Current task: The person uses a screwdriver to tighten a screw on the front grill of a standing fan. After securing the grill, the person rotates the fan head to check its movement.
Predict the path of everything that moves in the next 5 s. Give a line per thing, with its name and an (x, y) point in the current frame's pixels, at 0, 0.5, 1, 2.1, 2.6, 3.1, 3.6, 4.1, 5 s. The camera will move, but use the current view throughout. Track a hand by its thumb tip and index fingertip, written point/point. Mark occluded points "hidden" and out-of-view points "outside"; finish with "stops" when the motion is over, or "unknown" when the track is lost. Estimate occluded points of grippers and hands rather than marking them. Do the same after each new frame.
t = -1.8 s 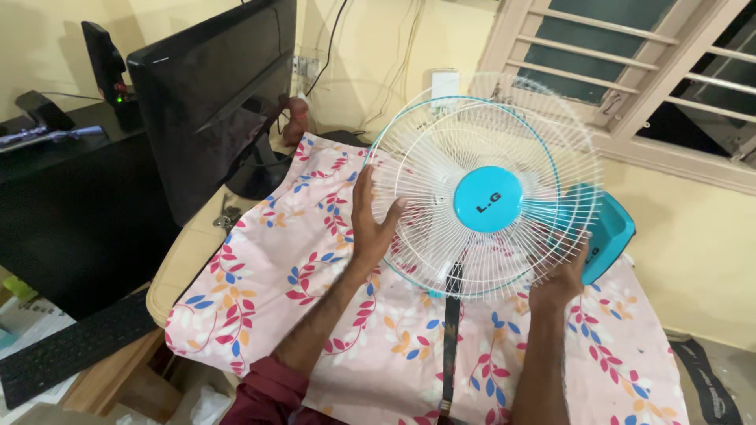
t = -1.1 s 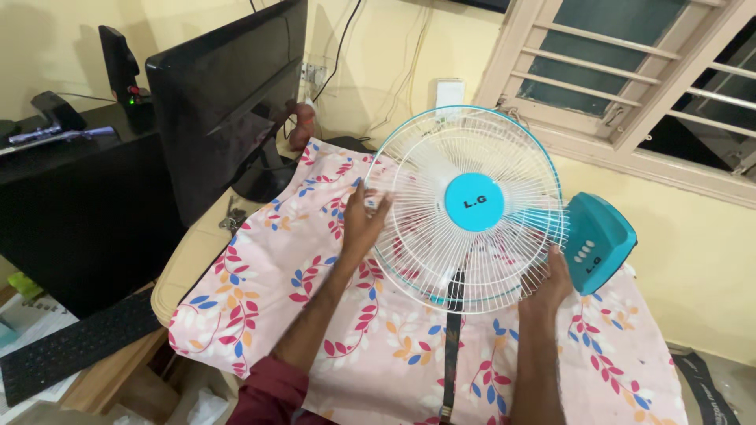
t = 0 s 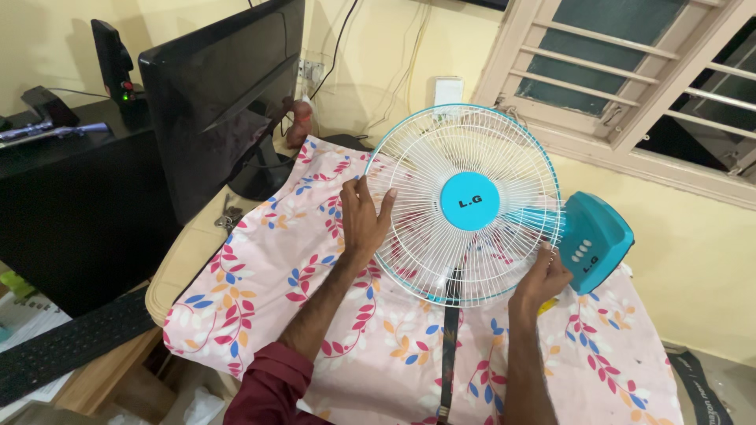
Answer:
left hand: (394, 193)/(365, 176) (393, 191)/(363, 175) (392, 191)/(362, 177) (390, 194)/(360, 180) (389, 224)/(395, 225) (389, 217)/(395, 223) (384, 215)/(391, 220) (384, 219)/(390, 221) (389, 214)/(355, 193)
right hand: (548, 245)/(548, 252) (547, 243)/(553, 251) (548, 240)/(554, 230) (552, 235)/(543, 227) (551, 238)/(545, 231) (503, 271)/(512, 253) (498, 273)/(523, 259) (499, 264)/(553, 255) (508, 249)/(549, 251)

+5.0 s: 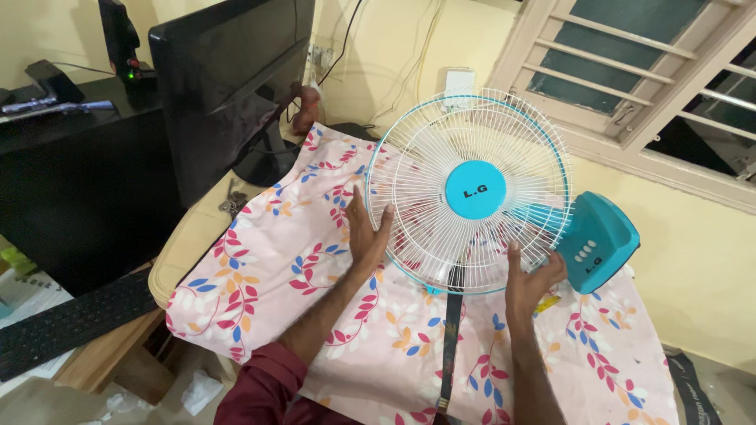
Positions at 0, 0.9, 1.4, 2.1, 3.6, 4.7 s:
left hand: (394, 207)/(360, 184) (411, 205)/(393, 194) (404, 205)/(387, 195) (403, 207)/(388, 196) (403, 208)/(375, 197) (403, 207)/(377, 196)
right hand: (512, 245)/(553, 248) (528, 241)/(561, 242) (524, 231)/(558, 230) (524, 228)/(551, 233) (565, 233)/(553, 227) (564, 238)/(541, 226)

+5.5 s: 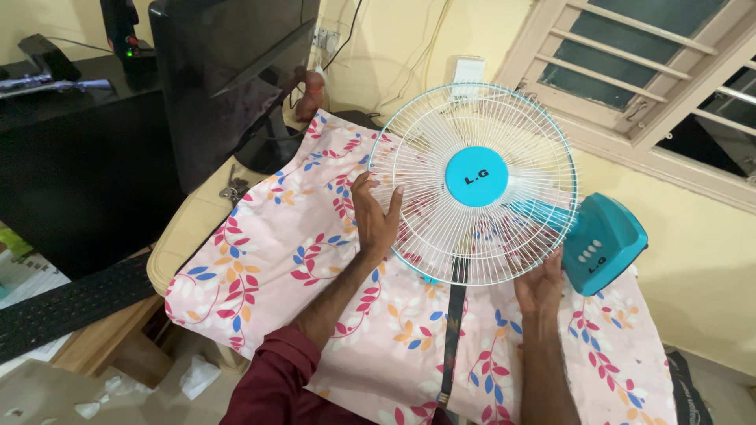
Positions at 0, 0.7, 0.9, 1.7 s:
right hand: (554, 252)/(552, 229) (544, 258)/(526, 235) stops

